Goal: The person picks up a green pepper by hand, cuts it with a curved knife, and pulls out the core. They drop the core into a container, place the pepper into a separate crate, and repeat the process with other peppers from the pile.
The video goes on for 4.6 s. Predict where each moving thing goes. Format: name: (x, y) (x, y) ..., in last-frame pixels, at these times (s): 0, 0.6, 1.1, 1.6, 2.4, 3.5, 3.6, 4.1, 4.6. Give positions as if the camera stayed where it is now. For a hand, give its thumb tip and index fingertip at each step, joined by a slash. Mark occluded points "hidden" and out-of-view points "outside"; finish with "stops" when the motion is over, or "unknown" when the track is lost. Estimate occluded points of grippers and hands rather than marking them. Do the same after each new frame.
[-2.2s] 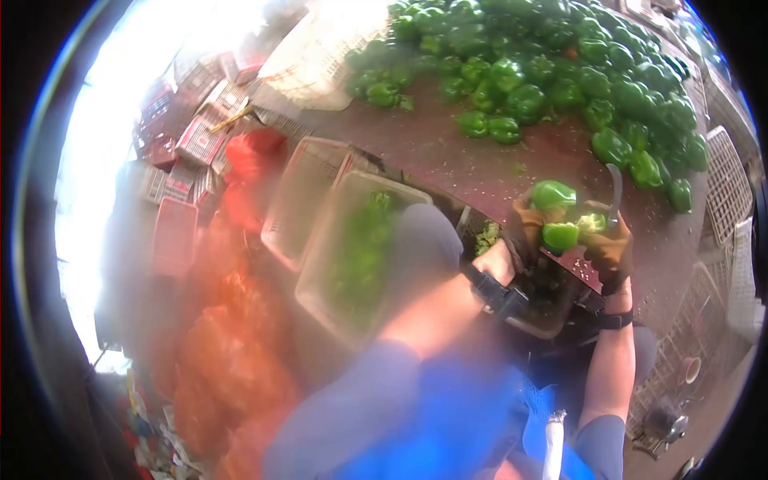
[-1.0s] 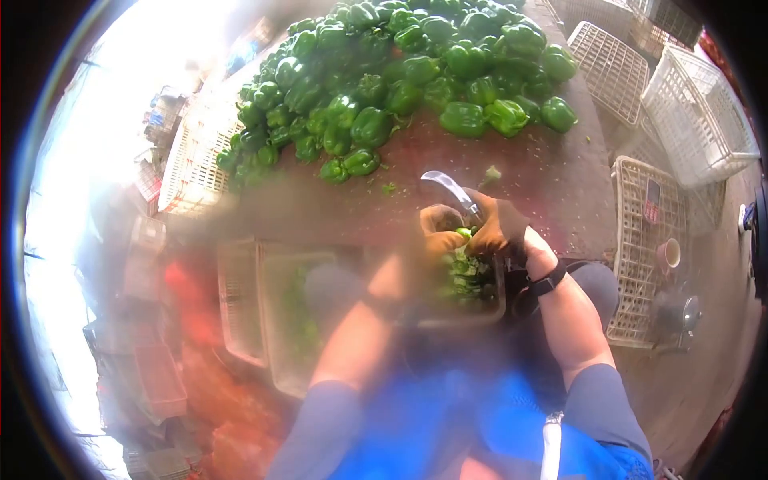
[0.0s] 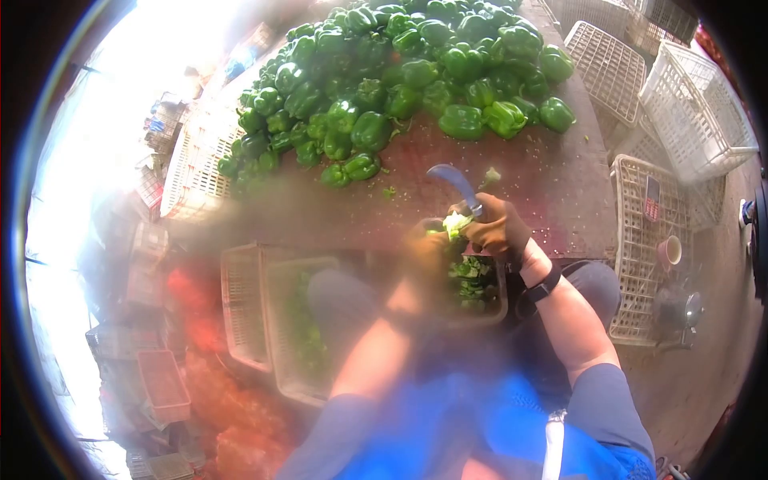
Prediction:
curved knife: (464, 191) (448, 221) (556, 151) (544, 158) (511, 163) (490, 173) (493, 174) (500, 202) (510, 175)
green pepper: (370, 131) (370, 131) (370, 131) (370, 131) (386, 131) (476, 185) (478, 185) (462, 179) (481, 196)
left hand: (455, 239)/(452, 227) (283, 271)/(274, 259) (495, 184)/(495, 160) (469, 262)/(471, 243) (393, 145)/(365, 123) (487, 198)/(466, 166) (487, 198)/(468, 169) (461, 180)/(441, 162) (485, 195)/(470, 169)
right hand: (460, 224)/(456, 209) (461, 256)/(448, 240) (534, 167)/(530, 156) (526, 176)/(520, 164) (498, 181)/(495, 170) (496, 196)/(497, 180) (498, 199)/(500, 186) (505, 226)/(511, 221) (486, 205)/(491, 191)

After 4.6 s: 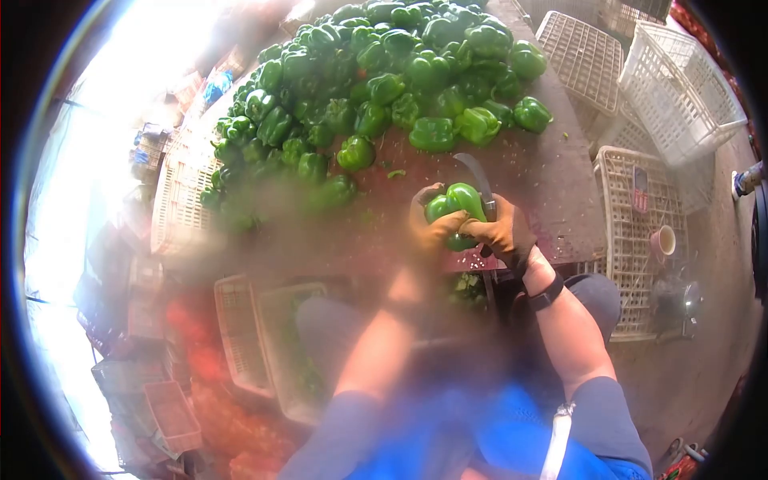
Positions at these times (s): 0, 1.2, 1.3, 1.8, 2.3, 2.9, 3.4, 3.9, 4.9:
curved knife: (484, 188) (497, 177) (490, 179) (470, 195) (474, 185) (421, 266) (436, 210) (441, 201) (459, 200)
green pepper: (456, 214) (457, 216) (457, 217) (445, 237) (417, 244) (262, 336) hidden hidden hidden
small green pepper: (338, 190) (338, 190) (338, 190) (338, 190) (338, 190) (338, 190) (343, 189) (404, 202) (445, 215)
pale pepper core: hidden hidden hidden hidden (451, 233) (438, 304) hidden hidden hidden
left hand: (459, 213)/(442, 186) (476, 246)/(433, 187) (476, 248)/(432, 188) (441, 234)/(434, 204) (422, 231)/(429, 213) (248, 332)/(241, 326) (344, 208)/(335, 181) (409, 215)/(392, 198) (438, 222)/(438, 213)
right hand: (461, 224)/(467, 206) (465, 211)/(472, 183) (460, 213)/(468, 184) (456, 241)/(453, 196) (458, 234)/(453, 195) (436, 288)/(430, 275) (439, 233)/(438, 223) (445, 223)/(447, 210) (447, 234)/(454, 216)

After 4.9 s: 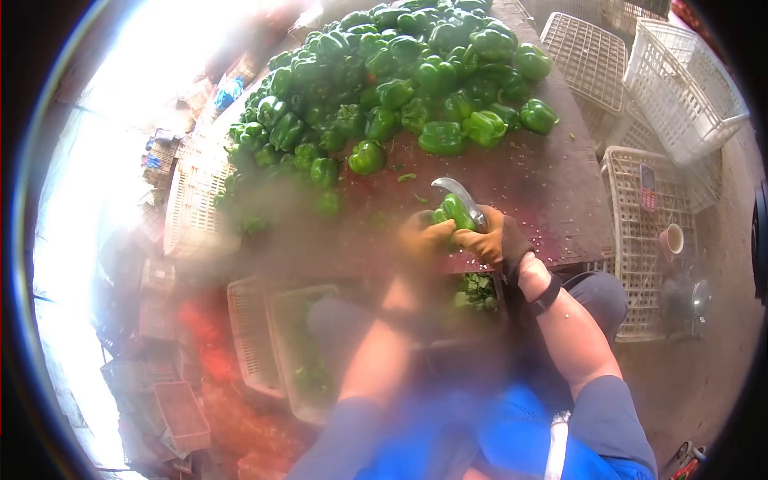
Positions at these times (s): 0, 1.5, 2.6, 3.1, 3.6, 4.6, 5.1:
curved knife: (467, 202) (468, 199) (425, 261) (442, 221) (443, 204) (467, 198) (492, 186)
small green pepper: (454, 216) (449, 245) (285, 326) hidden hidden hidden hidden
small green pepper: (328, 203) (328, 203) (328, 203) (328, 203) (353, 205) (434, 207) (457, 216)
left hand: (447, 223)/(447, 215) (441, 238)/(444, 219) (277, 328)/(264, 314) (316, 221)/(306, 199) (357, 214)/(337, 203) (426, 204)/(428, 198) (454, 216)/(459, 206)
right hand: (456, 235)/(463, 217) (456, 242)/(450, 206) (435, 282)/(436, 274) (450, 245)/(450, 237) (447, 231)/(449, 218) (459, 225)/(464, 210) (468, 215)/(466, 205)

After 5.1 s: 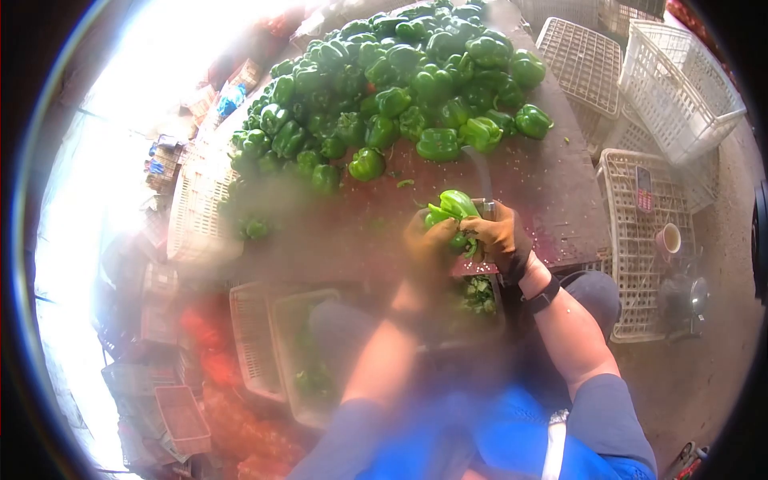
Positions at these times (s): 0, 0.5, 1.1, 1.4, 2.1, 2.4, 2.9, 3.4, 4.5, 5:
curved knife: (486, 190) (480, 185) (463, 204) (477, 191) (442, 215) (436, 225) (439, 214) (436, 228) (455, 196) (425, 248)
small green pepper: (454, 220) (451, 219) (436, 223) (353, 243) hidden hidden hidden hidden hidden hidden
pale pepper core: hidden hidden (456, 245) (457, 239) (428, 249) (438, 251) (441, 239) (433, 249) (435, 244) (436, 281)
left hand: (449, 219)/(454, 209) (452, 232)/(438, 213) (437, 225)/(433, 212) (354, 240)/(347, 229) (426, 257)/(433, 236) (438, 261)/(440, 247) (440, 248)/(447, 241) (443, 254)/(443, 242) (425, 251)/(418, 242) (273, 310)/(267, 301)
right hand: (463, 218)/(461, 209) (473, 207)/(465, 214) (453, 249)/(448, 214) (461, 232)/(450, 210) (431, 252)/(422, 226) (440, 262)/(428, 238) (442, 244)/(437, 228) (442, 253)/(431, 232) (444, 232)/(441, 226) (431, 280)/(435, 270)

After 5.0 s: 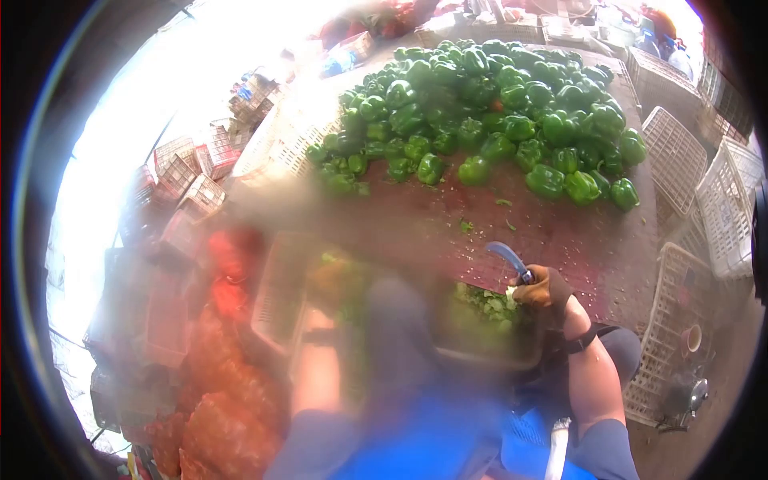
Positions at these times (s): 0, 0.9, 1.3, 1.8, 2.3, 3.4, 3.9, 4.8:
curved knife: (515, 263) (527, 246) (528, 240) (532, 237) (579, 220) (545, 263) (554, 243) (565, 239)
large green pepper: hidden (408, 112) (424, 114) (447, 126) (548, 220) (534, 240) (528, 239) (535, 239)
left hand: (336, 265)/(334, 254) (415, 117)/(381, 104) (431, 122)/(416, 110) (455, 140)/(434, 116) (541, 252)/(536, 198) (547, 256)/(528, 232) (526, 240)/(524, 221) (519, 259)/(522, 239)
right hand: (510, 293)/(514, 286) (525, 264)/(523, 257) (525, 253)/(524, 248) (529, 255)/(529, 245) (572, 230)/(562, 225) (543, 283)/(547, 283) (539, 261)/(548, 253) (569, 243)/(561, 244)

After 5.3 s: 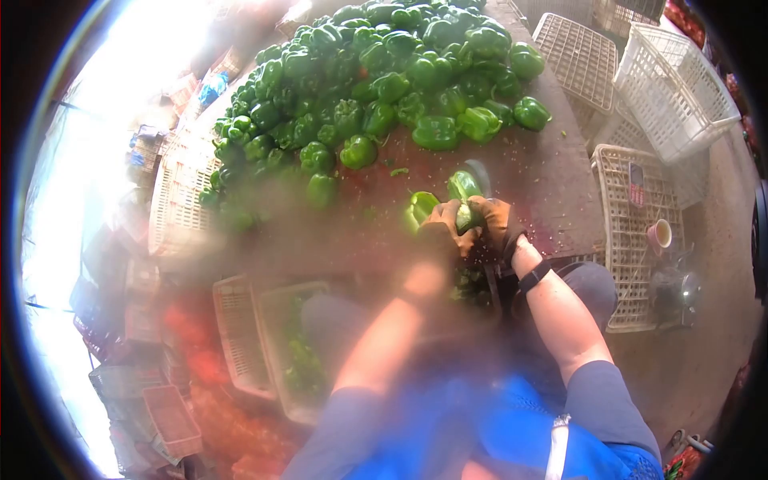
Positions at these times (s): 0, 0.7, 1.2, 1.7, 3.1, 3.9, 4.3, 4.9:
curved knife: (482, 182) (476, 183) (479, 180) (451, 200) (499, 164) (526, 159) (520, 162) (476, 190)
large green pepper: (445, 204) (441, 205) (442, 210) (426, 218) hidden hidden hidden hidden
green pepper: (436, 132) (436, 132) (436, 132) (436, 132) (436, 132) (436, 132) (439, 137) (450, 192)
pale pepper core: (464, 217) (459, 233) (455, 245) hidden hidden hidden hidden hidden
left hand: (475, 229)/(459, 201) (466, 228)/(460, 220) (442, 245)/(439, 209) (448, 227)/(413, 205) (462, 309)/(459, 296) (462, 210)/(452, 188) (430, 126)/(404, 138) (460, 208)/(428, 170)
right hand: (469, 198)/(467, 203) (463, 211)/(464, 206) (465, 199)/(468, 201) (454, 230)/(449, 207) (485, 195)/(476, 179) (516, 181)/(509, 169) (516, 185)/(509, 174) (480, 213)/(480, 192)

